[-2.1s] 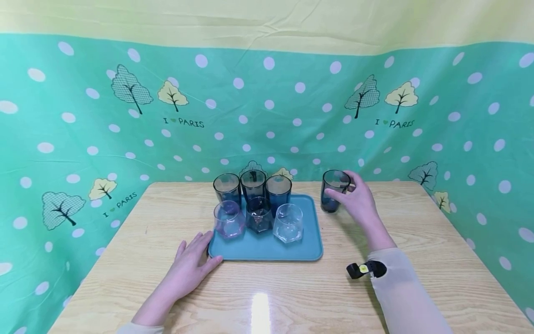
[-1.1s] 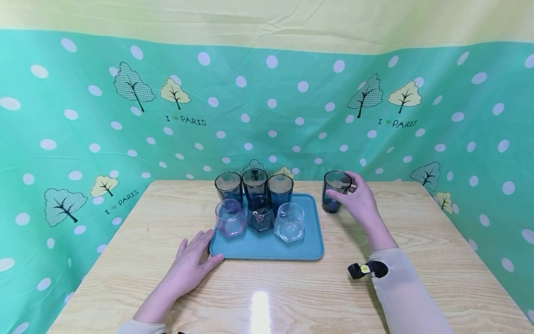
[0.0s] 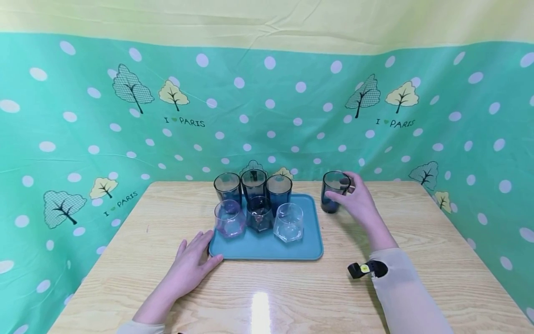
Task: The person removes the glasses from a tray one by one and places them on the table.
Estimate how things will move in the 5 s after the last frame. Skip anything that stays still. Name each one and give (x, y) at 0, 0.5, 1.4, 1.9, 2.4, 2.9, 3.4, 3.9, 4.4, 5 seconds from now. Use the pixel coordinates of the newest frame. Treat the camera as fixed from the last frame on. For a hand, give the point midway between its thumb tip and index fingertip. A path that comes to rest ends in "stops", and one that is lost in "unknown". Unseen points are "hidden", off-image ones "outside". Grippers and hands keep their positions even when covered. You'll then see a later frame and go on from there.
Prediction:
right hand: (335, 181) (336, 179) (335, 164) (312, 160) (291, 164) (281, 172) (276, 179) (274, 182) stops

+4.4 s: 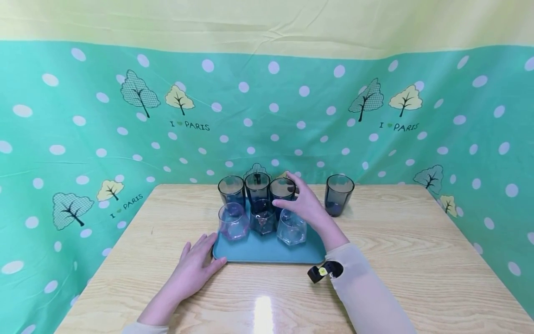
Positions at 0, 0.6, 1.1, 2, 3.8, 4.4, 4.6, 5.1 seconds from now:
tall dark blue glass: (283, 197) (283, 197) (283, 197) (283, 196) (285, 190) (289, 185) (292, 180) (304, 172)
right hand: (278, 185) (277, 187) (277, 187) (277, 187) (280, 181) (283, 175) (287, 170) (301, 162)

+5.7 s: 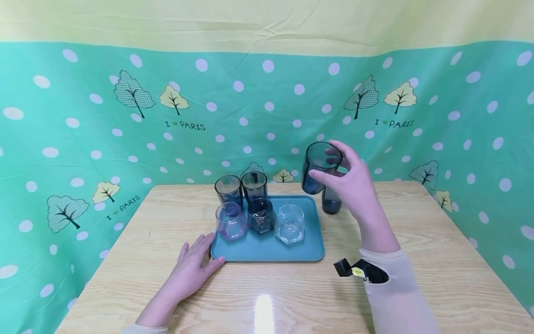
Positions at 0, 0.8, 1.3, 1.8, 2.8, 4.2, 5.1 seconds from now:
tall dark blue glass: (320, 167) (351, 173) (366, 175) (379, 176) (372, 183) (365, 192) (365, 192)
right hand: (319, 153) (352, 157) (366, 159) (379, 158) (374, 169) (367, 180) (367, 181)

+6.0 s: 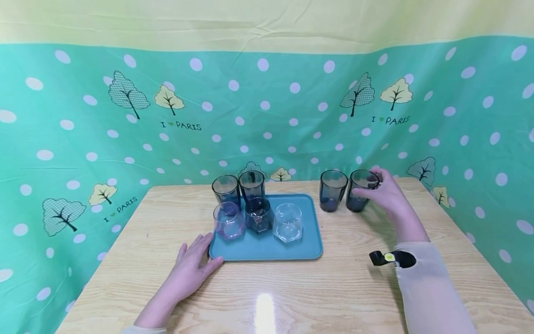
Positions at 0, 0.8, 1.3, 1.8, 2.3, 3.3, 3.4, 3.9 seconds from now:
right hand: (364, 178) (363, 176) (366, 165) (350, 157) (318, 154) (268, 165) (265, 166) (255, 171)

